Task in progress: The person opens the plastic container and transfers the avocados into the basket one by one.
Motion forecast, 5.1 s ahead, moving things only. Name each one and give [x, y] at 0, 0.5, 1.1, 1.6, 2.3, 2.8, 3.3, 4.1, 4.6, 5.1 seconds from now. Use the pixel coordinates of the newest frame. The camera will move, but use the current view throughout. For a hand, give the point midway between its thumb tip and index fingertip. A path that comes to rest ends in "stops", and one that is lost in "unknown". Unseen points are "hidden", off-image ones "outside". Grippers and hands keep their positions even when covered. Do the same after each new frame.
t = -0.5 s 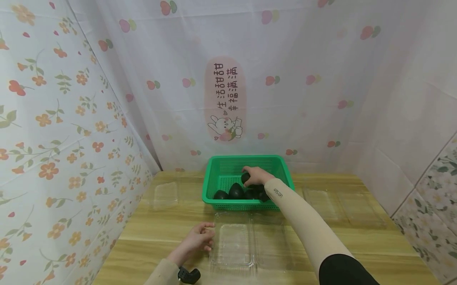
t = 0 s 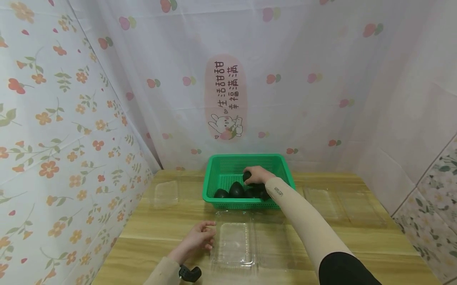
left hand: [218, 229] [219, 229] [219, 230] [219, 230] [219, 230] [219, 229] [219, 230] [222, 227] [225, 225] [224, 222]

